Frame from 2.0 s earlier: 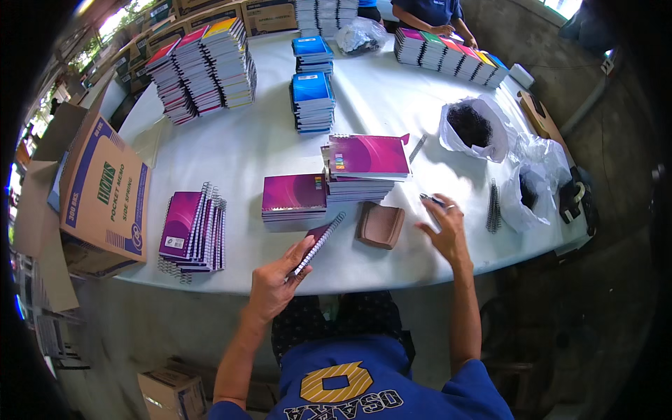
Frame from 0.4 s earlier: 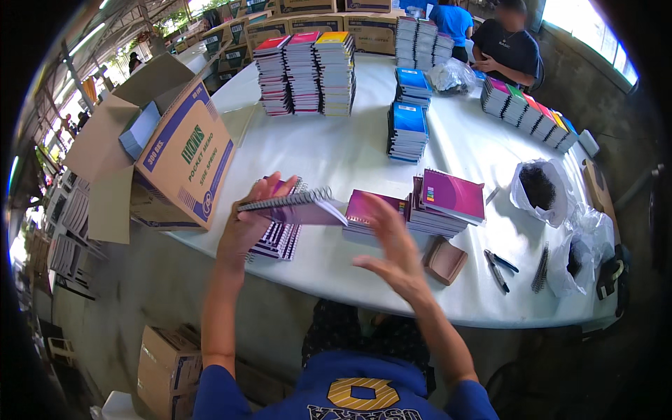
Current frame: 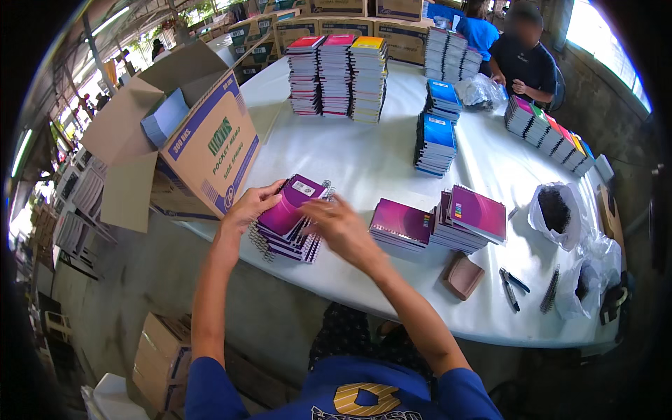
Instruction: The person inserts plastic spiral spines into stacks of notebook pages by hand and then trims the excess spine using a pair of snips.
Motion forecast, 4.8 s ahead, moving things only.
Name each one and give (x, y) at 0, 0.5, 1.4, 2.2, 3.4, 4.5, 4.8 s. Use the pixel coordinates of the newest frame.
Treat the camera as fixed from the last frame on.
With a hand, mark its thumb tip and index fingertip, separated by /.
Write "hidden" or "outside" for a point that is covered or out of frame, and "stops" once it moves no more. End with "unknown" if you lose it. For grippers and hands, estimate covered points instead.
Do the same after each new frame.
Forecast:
brown rubber pad: (462, 276) (462, 276) (462, 276) (462, 276) (462, 276) (451, 299) (457, 300)
purple notebook: (402, 222) (402, 218) (406, 292) (407, 292) (405, 287) (406, 301) (404, 302)
black spiral spine: hidden hidden hidden (475, 281) (437, 291) (450, 311) (438, 314)
left hand: (281, 196)/(283, 181) (379, 262)/(371, 216) (413, 294)/(426, 268) (413, 301)/(422, 270) (423, 299)/(440, 278) (408, 308)/(424, 264) (402, 309)/(421, 280)
right hand: (314, 227)/(304, 210) (403, 241)/(406, 219) (434, 296)/(432, 283) (472, 290)/(476, 276) (435, 303)/(440, 291) (472, 314)/(444, 295) (479, 313)/(452, 293)

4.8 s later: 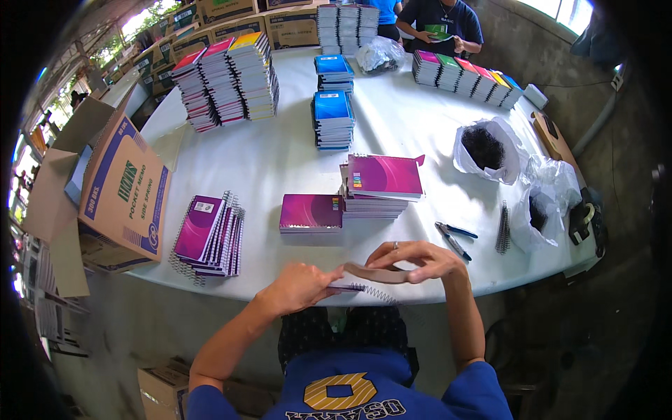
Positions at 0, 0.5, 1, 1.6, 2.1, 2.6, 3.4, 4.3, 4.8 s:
blue-handled snips: (454, 237) (454, 237) (454, 237) (454, 237) (454, 237) (454, 237) (453, 233) (341, 303) (450, 226)
brown rubber pad: (377, 274) (366, 280) (357, 286) (353, 270) (338, 278) (329, 270) (370, 243) stops
purple notebook: (334, 288) (332, 287) (323, 290) (328, 287) (332, 288) (330, 289) (329, 274) (309, 248) (196, 221)
black spiral spine: (370, 291) (370, 294) (383, 294) (363, 288) (352, 288) (341, 284) (329, 259) (321, 251) (216, 213)
left hand: (336, 295)/(345, 261) (334, 293)/(337, 254) (332, 295)/(336, 247) (321, 291)/(325, 242) (322, 288)/(300, 238) (321, 292)/(312, 252) (314, 272)/(313, 252) (305, 274)/(315, 243) (223, 276)/(219, 236)
right hand: (408, 281)/(375, 266) (391, 283)/(362, 275) (371, 294)/(351, 275) (381, 274)/(346, 265) (381, 277)/(344, 273) (347, 282)/(334, 267) (454, 241)/(462, 223) (342, 297)/(331, 302) (449, 234)/(453, 221)

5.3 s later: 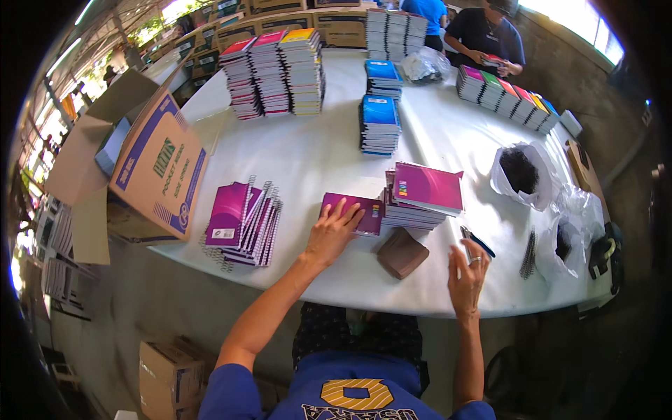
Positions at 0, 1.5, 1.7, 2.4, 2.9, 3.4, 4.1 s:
brown rubber pad: (402, 253) (402, 253) (402, 253) (402, 253) (402, 253) (402, 253) (389, 283)
purple notebook: (352, 213) (358, 285) (359, 286) (359, 286) (359, 285) (361, 285) (352, 291)
black spiral spine: hidden hidden (524, 247) (443, 264) (410, 277) (402, 283) (396, 297)
left hand: (356, 239)/(362, 208) (355, 282)/(378, 261) (352, 285)/(377, 264) (364, 288)/(375, 261) (371, 290)/(376, 262) (372, 292)/(388, 269) (357, 298)/(368, 250)
right hand: (452, 257)/(454, 247) (528, 236)/(532, 234) (533, 235)/(534, 234) (443, 276)/(434, 261) (389, 283)/(386, 273) (389, 292)/(391, 281) (395, 291)/(381, 278)

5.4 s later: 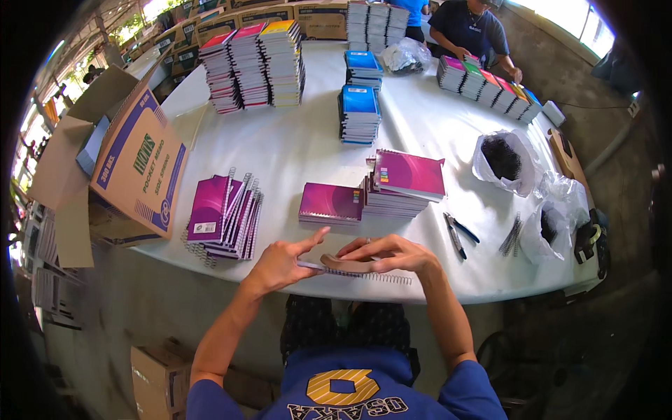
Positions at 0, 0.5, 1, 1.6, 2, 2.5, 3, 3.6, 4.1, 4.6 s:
blue-handled snips: (458, 232) (458, 232) (458, 232) (458, 232) (456, 230) (371, 285) (461, 230) (468, 242) stops
brown rubber pad: (349, 264) (348, 259) (344, 258) (405, 243) stops
purple notebook: (320, 268) (332, 271) (339, 273) (321, 235) (351, 242) (354, 240) (227, 178) (192, 197) (204, 208) (214, 211)
black spiral spine: (370, 276) (366, 277) (353, 272) (323, 232) (359, 248) (360, 243) (239, 179) hidden hidden hidden
left hand: (323, 275)/(324, 230) (329, 273)/(316, 223) (330, 276)/(309, 223) (310, 246)/(312, 219) (353, 274)/(348, 240) (354, 265)/(344, 234) (231, 205)/(219, 171) (159, 204)/(169, 164) (205, 186)/(213, 177) (209, 190)/(209, 179)
right hand: (383, 268)/(349, 257) (361, 270)/(349, 257) (367, 263)/(344, 257) (405, 271)/(404, 242) (458, 245)/(463, 228) (376, 295)/(373, 272) (466, 239)/(468, 229) (221, 222)/(214, 180) (239, 222)/(249, 196) (228, 230)/(248, 190)

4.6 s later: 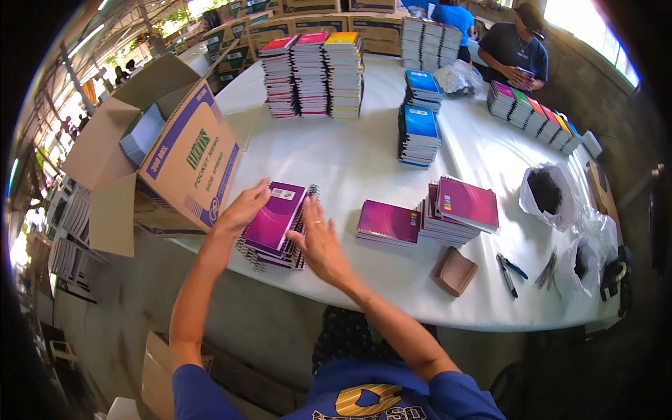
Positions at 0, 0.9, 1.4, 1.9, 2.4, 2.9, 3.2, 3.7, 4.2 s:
brown rubber pad: (455, 271) (455, 271) (455, 271) (455, 271) (455, 271) (455, 271) (455, 271) (453, 269) (432, 289)
purple notebook: (388, 222) (395, 283) (395, 286) (392, 286) (397, 284) (397, 284) (396, 283) (388, 294) (384, 287)
black spiral spine: hidden hidden hidden (538, 276) (451, 287) (441, 284) (435, 284) (429, 302) (441, 309)
left hand: (268, 192)/(267, 181) (381, 285)/(397, 262) (404, 291)/(422, 263) (400, 289)/(417, 267) (410, 291)/(415, 265) (414, 290)/(418, 265) (411, 287)/(420, 264) (404, 308)/(417, 291) (396, 302)/(411, 258)
right hand: (286, 235)/(311, 198) (415, 281)/(420, 267) (433, 284)/(436, 275) (547, 254)/(549, 254) (449, 289)/(447, 279) (433, 285)/(430, 278) (430, 291)/(432, 281) (446, 296)/(453, 274) (449, 293)/(428, 281)

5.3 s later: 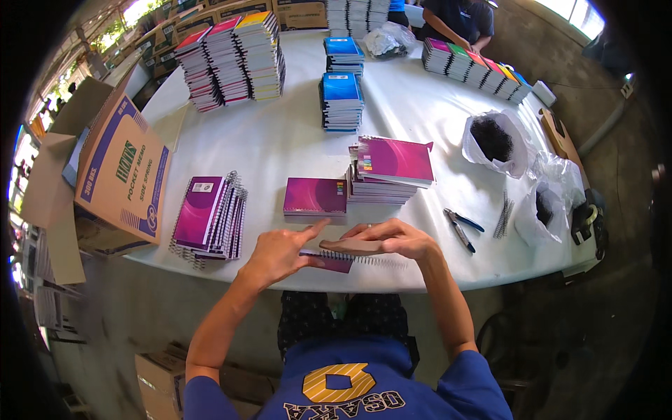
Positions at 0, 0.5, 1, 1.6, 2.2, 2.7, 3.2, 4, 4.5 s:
blue-handled snips: (461, 227) (461, 227) (461, 227) (461, 227) (388, 269) (359, 282) (458, 211) (452, 215) (452, 215)
brown rubber pad: (353, 246) (337, 248) (329, 245) (396, 222) (395, 232) stops
purple notebook: (323, 260) (323, 259) (330, 263) (310, 228) (343, 233) (340, 232) (201, 202) stops
purple notebook: (316, 196) (316, 196) (316, 196) (316, 196) (316, 196) (316, 196) (316, 196) (344, 250) (354, 259)
black spiral spine: (362, 259) (357, 263) (345, 258) (317, 221) (349, 236) (345, 234) (222, 198) stops
left hand: (325, 267)/(328, 216) (318, 262)/(304, 208) (317, 261)/(301, 212) (308, 242)/(308, 213) (344, 260)/(336, 225) (341, 255)/(330, 222) (229, 254)/(219, 199) (325, 246)/(356, 238) (356, 264)/(364, 216)
right hand: (369, 259)/(346, 247) (376, 249)/(344, 243) (345, 253)/(333, 242) (394, 249)/(393, 222) (382, 284)/(377, 259) (362, 287)/(354, 272) (460, 218)/(461, 206) (404, 235)/(402, 218) (357, 263)/(358, 256)

